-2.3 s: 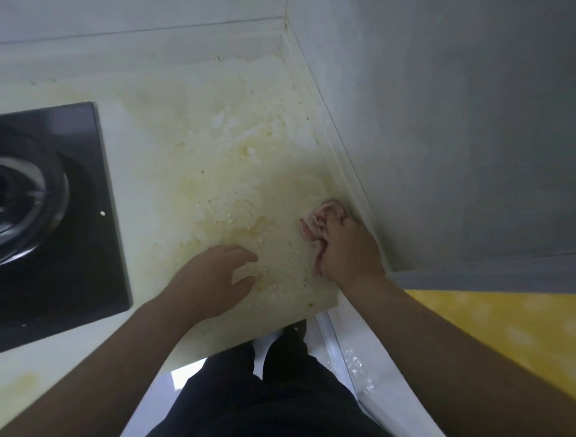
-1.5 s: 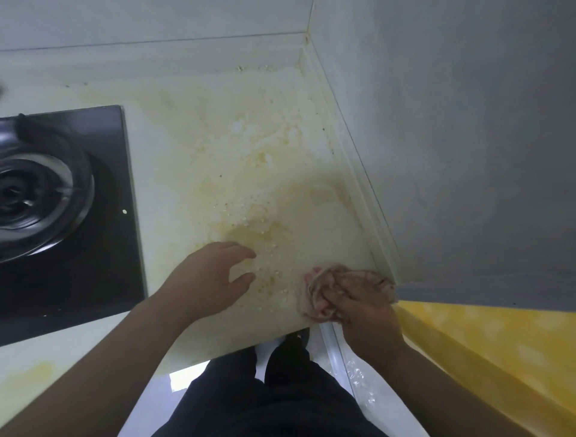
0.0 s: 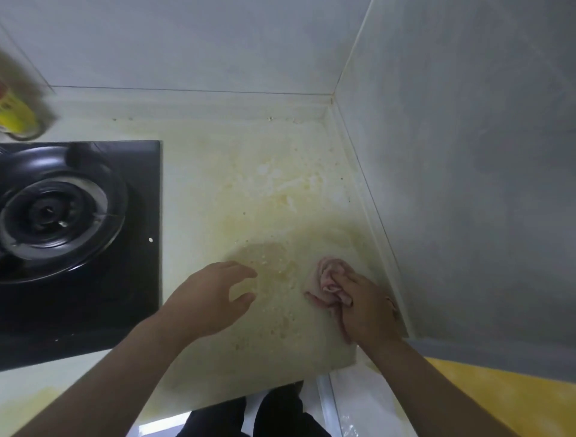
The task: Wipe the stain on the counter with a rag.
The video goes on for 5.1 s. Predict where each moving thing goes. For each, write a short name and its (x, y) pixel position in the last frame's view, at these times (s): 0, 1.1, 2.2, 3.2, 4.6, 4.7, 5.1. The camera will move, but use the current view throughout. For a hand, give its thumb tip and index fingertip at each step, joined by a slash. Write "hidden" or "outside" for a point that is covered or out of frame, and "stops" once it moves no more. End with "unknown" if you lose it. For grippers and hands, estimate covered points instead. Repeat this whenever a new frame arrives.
pink and white rag: (333, 283) (314, 182) (310, 168) (303, 167) (295, 132) (295, 131) (286, 140)
left hand: (255, 293)/(259, 271) (265, 233)/(265, 220) (249, 200)/(248, 193) (231, 181)/(232, 174) (158, 157)/(160, 137) stops
right hand: (340, 295)/(331, 273) (321, 190)/(313, 173) (315, 175)/(311, 153) (307, 173)/(303, 156) (297, 134)/(297, 120) (294, 131)/(290, 121) (287, 141)/(279, 131)

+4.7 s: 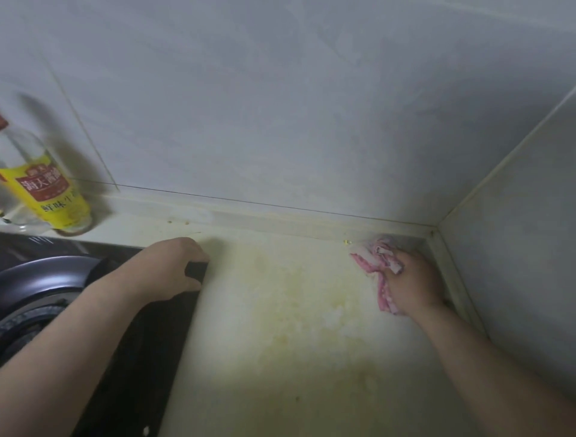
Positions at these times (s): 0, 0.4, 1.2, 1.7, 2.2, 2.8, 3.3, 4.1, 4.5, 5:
pink and white rag: (381, 265) (370, 279) (344, 289) (332, 263) (332, 273) (326, 305) (311, 260) (301, 297) (296, 256) (287, 290)
right hand: (381, 265)/(375, 251) (372, 281)/(361, 265) (346, 295)/(338, 275) (334, 266)/(326, 256) (332, 278)/(329, 258) (332, 310)/(322, 288) (313, 263)/(313, 244) (306, 302)/(298, 277) (301, 260)/(298, 241) (278, 293)/(286, 268)

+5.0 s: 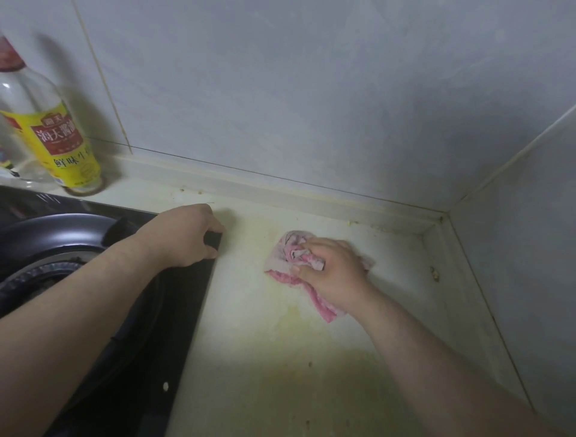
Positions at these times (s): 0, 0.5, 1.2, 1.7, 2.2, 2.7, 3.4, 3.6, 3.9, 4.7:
pink and white rag: (301, 263) (292, 282) (276, 224) (272, 247) (258, 250) (243, 218) (227, 214) (193, 203) (158, 197) (159, 200)
left hand: (218, 249)/(226, 227) (217, 249)/(224, 231) (217, 247)/(226, 229) (215, 247)/(218, 237) (180, 230)/(163, 242) (169, 237)/(164, 241) (124, 246)/(125, 195) (122, 246)/(126, 200) (120, 244)/(127, 201) (89, 251)/(120, 205)
right hand: (293, 266)/(300, 243) (296, 284)/(289, 257) (279, 225)/(275, 204) (271, 247)/(270, 225) (256, 249)/(257, 225) (238, 213)/(243, 197) (223, 209)/(227, 209) (190, 200)/(197, 198) (148, 194)/(157, 187) (152, 202)/(156, 187)

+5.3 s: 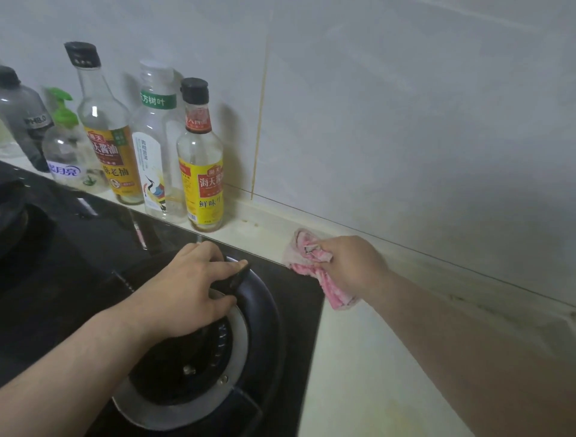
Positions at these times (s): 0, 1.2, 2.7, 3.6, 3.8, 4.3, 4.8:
pink and white rag: (312, 261) (364, 366) (346, 405) outside (337, 411) outside outside
left hand: (239, 296)/(249, 254) (308, 356)/(293, 296) (273, 432)/(288, 385) (264, 418)/(281, 385) (265, 418)/(281, 385) (269, 417)/(285, 386) (268, 420)/(288, 393)
right hand: (321, 261)/(311, 257) (359, 369)/(363, 332) (338, 411)/(339, 371) outside/(333, 402) (333, 411)/(338, 375) outside/(342, 409) outside/(361, 403)

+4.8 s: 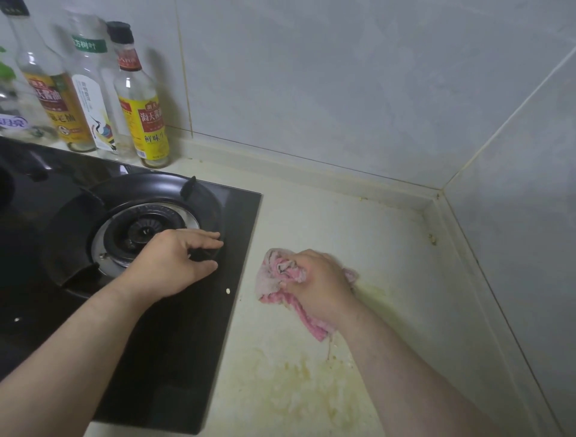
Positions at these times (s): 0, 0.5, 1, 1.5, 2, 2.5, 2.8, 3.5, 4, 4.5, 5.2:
pink and white rag: (286, 280) (299, 294) (314, 302) (335, 306) (346, 301) (360, 315) (364, 335) (369, 337) (368, 360) (360, 350) (360, 361)
left hand: (215, 263)/(226, 244) (214, 262)/(222, 242) (217, 263)/(228, 242) (216, 265)/(228, 244) (216, 263)/(228, 243) (216, 267)/(228, 248) (216, 266)/(228, 249) (212, 266)/(220, 245) (193, 369)/(203, 334) (190, 359)/(197, 324) (189, 360)/(195, 325)
right hand: (280, 278)/(284, 256) (287, 292)/(304, 293) (300, 289)/(310, 284) (323, 314)/(333, 289) (337, 299)/(339, 276) (350, 316)/(352, 290) (353, 337)/(355, 309) (359, 337)/(360, 308) (361, 358)/(361, 327) (351, 347)/(354, 319) (350, 355)/(354, 326)

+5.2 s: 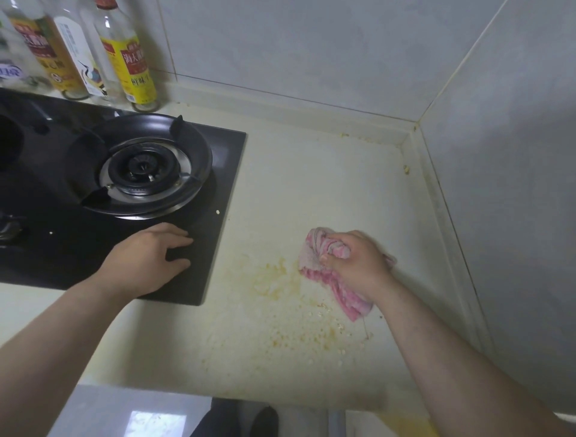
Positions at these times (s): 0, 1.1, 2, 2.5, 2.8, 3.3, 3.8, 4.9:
pink and white rag: (328, 261) (315, 290) (283, 294) (272, 257) (260, 277) (250, 290) (243, 247) (240, 277)
right hand: (320, 256)/(325, 237) (310, 292)/(312, 266) (278, 295)/(279, 268) (263, 256)/(269, 234) (253, 277)/(257, 249) (242, 288)/(247, 260) (236, 246)/(242, 225) (232, 275)/(238, 248)

